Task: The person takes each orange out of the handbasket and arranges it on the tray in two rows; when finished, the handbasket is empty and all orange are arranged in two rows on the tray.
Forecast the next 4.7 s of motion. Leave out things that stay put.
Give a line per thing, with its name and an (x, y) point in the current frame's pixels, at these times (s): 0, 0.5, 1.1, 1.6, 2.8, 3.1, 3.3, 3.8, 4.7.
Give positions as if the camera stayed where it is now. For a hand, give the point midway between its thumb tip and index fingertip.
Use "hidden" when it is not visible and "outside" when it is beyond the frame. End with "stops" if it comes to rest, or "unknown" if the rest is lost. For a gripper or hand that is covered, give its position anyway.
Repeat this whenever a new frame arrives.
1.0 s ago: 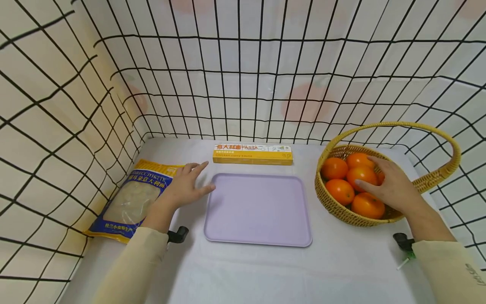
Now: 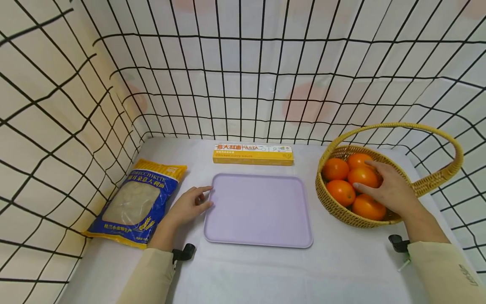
orange: (363, 178) (363, 179) (362, 179) (364, 178) (363, 178) (362, 179) (358, 180) (336, 182) (301, 186)
right hand: (362, 172) (360, 174) (361, 175) (363, 174) (363, 174) (359, 176) (354, 177) (334, 180) (301, 187)

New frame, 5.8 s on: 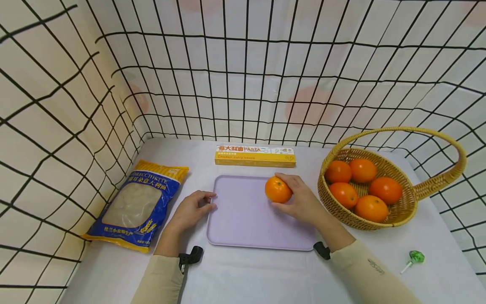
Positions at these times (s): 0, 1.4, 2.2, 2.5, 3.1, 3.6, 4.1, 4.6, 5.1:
orange: (278, 189) (249, 183) (232, 181) (227, 180) stops
right hand: (277, 189) (250, 182) (234, 181) (231, 180) stops

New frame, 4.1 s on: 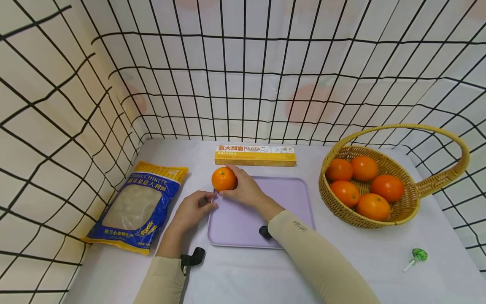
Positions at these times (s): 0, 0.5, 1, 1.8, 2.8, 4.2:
right hand: (227, 179) (227, 179) (227, 179) (247, 182) (287, 189) (350, 191)

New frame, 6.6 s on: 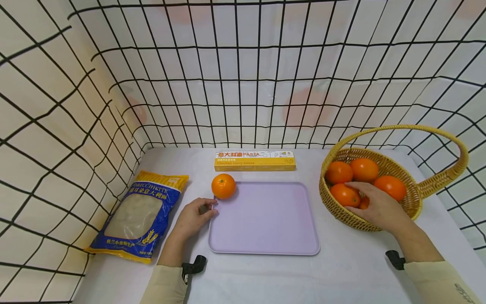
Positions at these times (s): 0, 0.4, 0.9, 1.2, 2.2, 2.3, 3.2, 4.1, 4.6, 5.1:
orange: (345, 196) (345, 196) (348, 193) (349, 192) (355, 187) (355, 187) (337, 191) (300, 201) (286, 200) (275, 195)
right hand: (347, 198) (346, 197) (350, 193) (352, 192) (359, 187) (359, 187) (341, 193) (301, 201) (286, 198) (275, 193)

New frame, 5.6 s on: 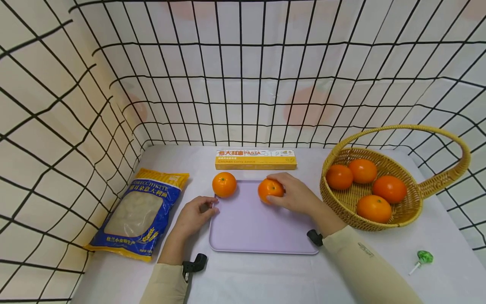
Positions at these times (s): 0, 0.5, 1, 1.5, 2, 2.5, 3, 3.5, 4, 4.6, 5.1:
right hand: (270, 188) (266, 185) (264, 182) (263, 181) (265, 180) (269, 180) (281, 181) (306, 182) (334, 188) (365, 194) (374, 200)

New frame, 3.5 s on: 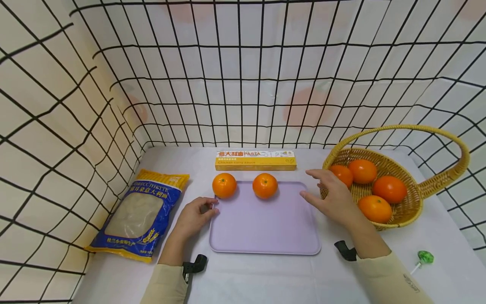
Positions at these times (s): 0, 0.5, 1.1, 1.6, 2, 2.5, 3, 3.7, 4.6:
orange: (375, 209) (375, 209) (375, 209) (375, 209) (375, 209) (374, 209) (374, 209) (374, 209) (368, 199)
right hand: (306, 182) (334, 189) (364, 195) (373, 201) (376, 203) (374, 203) (373, 204) (372, 204) (367, 196)

